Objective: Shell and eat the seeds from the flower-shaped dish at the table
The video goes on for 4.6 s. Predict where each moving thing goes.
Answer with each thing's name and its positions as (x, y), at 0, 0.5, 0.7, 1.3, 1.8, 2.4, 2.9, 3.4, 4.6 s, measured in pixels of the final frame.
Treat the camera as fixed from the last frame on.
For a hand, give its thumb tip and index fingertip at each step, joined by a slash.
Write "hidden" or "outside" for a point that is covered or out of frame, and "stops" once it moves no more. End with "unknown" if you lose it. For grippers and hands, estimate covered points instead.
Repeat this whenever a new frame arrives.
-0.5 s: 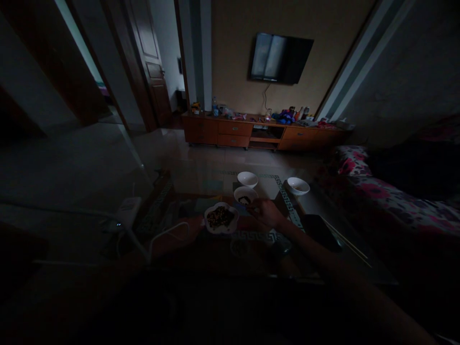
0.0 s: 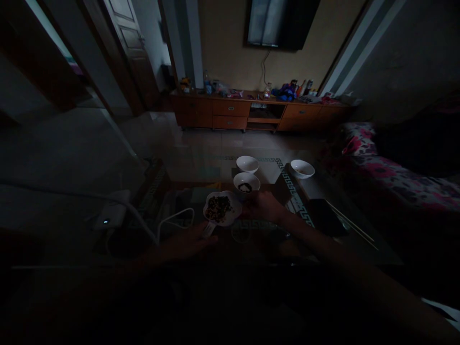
left hand: (217, 237)/(213, 232) (240, 262)/(236, 240) (235, 271)/(231, 256) (230, 274)/(220, 263) stops
right hand: (246, 208)/(245, 208) (238, 211)/(236, 209) (238, 213)/(235, 211) (235, 213)/(233, 212) (242, 210)/(238, 209) (236, 212)/(234, 210) (237, 212)/(236, 211) (239, 212)/(239, 212) (243, 209)/(242, 209)

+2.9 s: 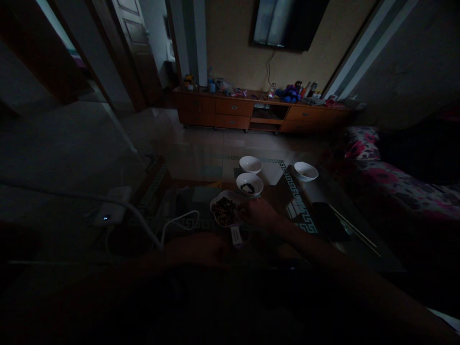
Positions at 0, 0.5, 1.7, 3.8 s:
small purple-handled utensil: (238, 207) (238, 207) (239, 205) (216, 202)
left hand: (228, 276)/(221, 265) (228, 275)/(221, 264) (229, 275)/(222, 264) (212, 205)/(210, 205)
right hand: (239, 213)/(238, 212) (241, 213)/(241, 213) (246, 211)/(245, 210) (325, 290)/(332, 257)

